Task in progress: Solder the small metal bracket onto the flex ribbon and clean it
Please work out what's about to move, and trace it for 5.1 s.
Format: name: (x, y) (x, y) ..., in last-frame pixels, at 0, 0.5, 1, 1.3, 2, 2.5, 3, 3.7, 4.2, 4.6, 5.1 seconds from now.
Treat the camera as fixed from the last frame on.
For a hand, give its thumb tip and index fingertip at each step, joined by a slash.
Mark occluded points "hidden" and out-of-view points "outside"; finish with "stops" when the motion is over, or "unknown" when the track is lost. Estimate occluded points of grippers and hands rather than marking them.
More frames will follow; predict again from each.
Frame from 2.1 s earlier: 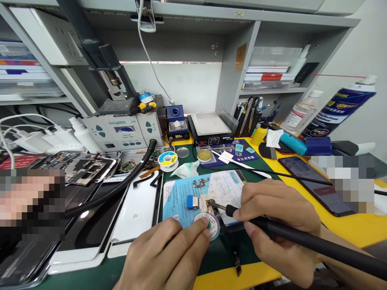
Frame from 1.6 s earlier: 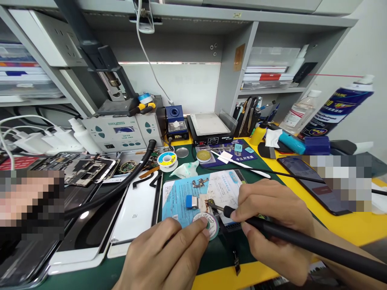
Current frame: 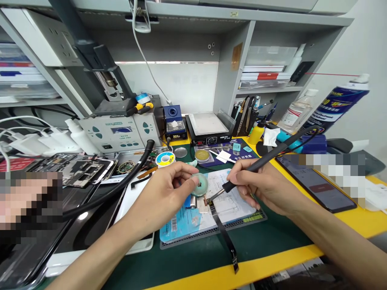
black soldering iron: (255, 167) (253, 168) (251, 165) (265, 182) (274, 198) (274, 203) stops
right hand: (229, 177)/(236, 184) (227, 182)/(231, 184) (230, 179)/(229, 181) (234, 193)/(230, 191) (236, 205)/(229, 205) (236, 206)/(230, 208) stops

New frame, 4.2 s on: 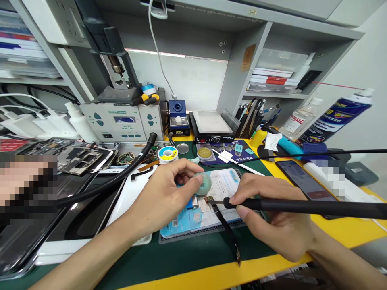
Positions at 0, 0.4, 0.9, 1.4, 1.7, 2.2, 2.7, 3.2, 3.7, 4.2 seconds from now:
black soldering iron: (281, 205) (280, 205) (280, 205) (279, 207) (280, 206) (280, 211) (277, 212) (276, 212) (276, 209) (276, 208)

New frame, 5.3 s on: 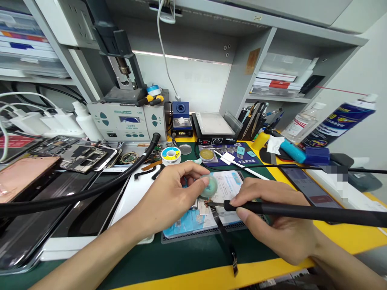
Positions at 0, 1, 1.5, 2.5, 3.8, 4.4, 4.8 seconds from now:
black soldering iron: (281, 209) (281, 209) (281, 209) (282, 210) (287, 199) (278, 163) (278, 161)
small round desoldering wick spool: (209, 186) (209, 187) (210, 187) (210, 187) (211, 189) (202, 170) (196, 172)
left hand: (212, 178)/(212, 181) (213, 178)/(213, 182) (212, 178)/(213, 181) (214, 179)/(213, 181) (214, 181)/(213, 182) (203, 162)/(198, 158) (194, 164)/(193, 161)
right hand: (242, 207)/(236, 211) (243, 208)/(237, 210) (241, 207)/(234, 207) (243, 209)/(236, 211) (246, 202)/(242, 205) (254, 166)/(254, 174) (253, 164)/(251, 172)

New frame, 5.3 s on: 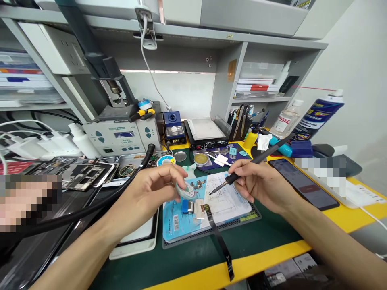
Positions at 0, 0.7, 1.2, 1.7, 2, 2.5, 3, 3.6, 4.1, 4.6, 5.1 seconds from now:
black soldering iron: (255, 162) (255, 162) (257, 161) (255, 169) (262, 182) (258, 189) (258, 194) (257, 198) (259, 215) stops
small round desoldering wick spool: (186, 190) (179, 187) (187, 183) (200, 188) (203, 188) (204, 189) stops
left hand: (178, 190)/(183, 191) (186, 184)/(181, 192) (193, 180)/(190, 176) (206, 182)/(208, 183) (211, 183)/(211, 185) (211, 183)/(213, 188) (211, 184)/(212, 187) (211, 184)/(213, 187) (211, 183)/(213, 184) stops
right hand: (235, 170)/(233, 172) (238, 167)/(235, 171) (239, 167)/(237, 171) (235, 183)/(231, 182) (234, 192)/(231, 192) (231, 197)/(226, 200) (232, 201)/(224, 202) (234, 203)/(225, 205) (235, 212)/(225, 214) (238, 215)/(225, 217) (238, 216)/(225, 216)

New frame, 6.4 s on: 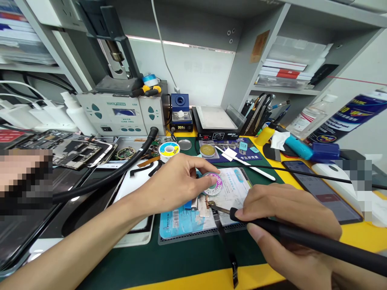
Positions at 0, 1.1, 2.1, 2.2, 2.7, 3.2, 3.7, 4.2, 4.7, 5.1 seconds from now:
black soldering iron: (288, 231) (287, 230) (288, 230) (288, 230) (288, 230) (300, 215) (299, 176) (317, 159) (317, 187) (303, 192)
black flex ribbon with metal bracket and blue tab: (213, 208) (213, 208) (213, 208) (213, 208) (213, 208) (213, 208) (213, 208) (218, 217) (229, 171) (229, 173)
left hand: (220, 179)/(221, 179) (219, 178)/(221, 179) (222, 182)/(222, 183) (222, 183)/(222, 184) (221, 180)/(221, 182) (220, 171)/(217, 173) (219, 169)/(211, 175) (193, 213)/(199, 204) (202, 183)/(197, 166) (225, 184)/(203, 173)
right hand: (252, 222)/(242, 224) (251, 221)/(242, 220) (254, 218)/(242, 221) (254, 221)/(243, 224) (254, 221)/(242, 221) (264, 206)/(254, 208) (257, 177)/(256, 186) (281, 143)/(258, 139) (255, 177)/(247, 154) (245, 181)/(241, 163)

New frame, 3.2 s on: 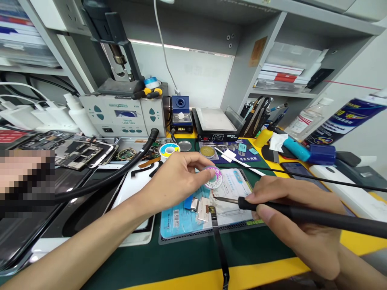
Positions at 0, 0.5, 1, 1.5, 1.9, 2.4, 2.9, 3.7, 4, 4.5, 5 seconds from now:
black soldering iron: (296, 213) (295, 176) (313, 161) (312, 187) (300, 192) (303, 195) (301, 193) (303, 189) (303, 188) (302, 187) (339, 174)
black flex ribbon with metal bracket and blue tab: (212, 212) (212, 212) (219, 218) (231, 172) (231, 174) (231, 173) (232, 173) (232, 172) (232, 173) (232, 173) (213, 161)
left hand: (220, 172)/(217, 174) (219, 170)/(211, 175) (194, 212)/(200, 204) (202, 183)/(198, 167) (225, 184)/(204, 174) (215, 176)/(205, 170) (214, 181)/(210, 194) (213, 181)/(210, 191) (216, 183)/(213, 199) (214, 181)/(209, 193) (196, 176)/(196, 175)
right hand: (262, 206)/(253, 207) (256, 178)/(255, 186) (279, 145)/(257, 141) (254, 178)/(246, 155) (244, 181)/(240, 164) (247, 181)/(242, 164) (246, 184)/(243, 165) (252, 176)/(248, 161) (250, 175)/(246, 160) (250, 173)/(244, 159) (304, 163)/(292, 160)

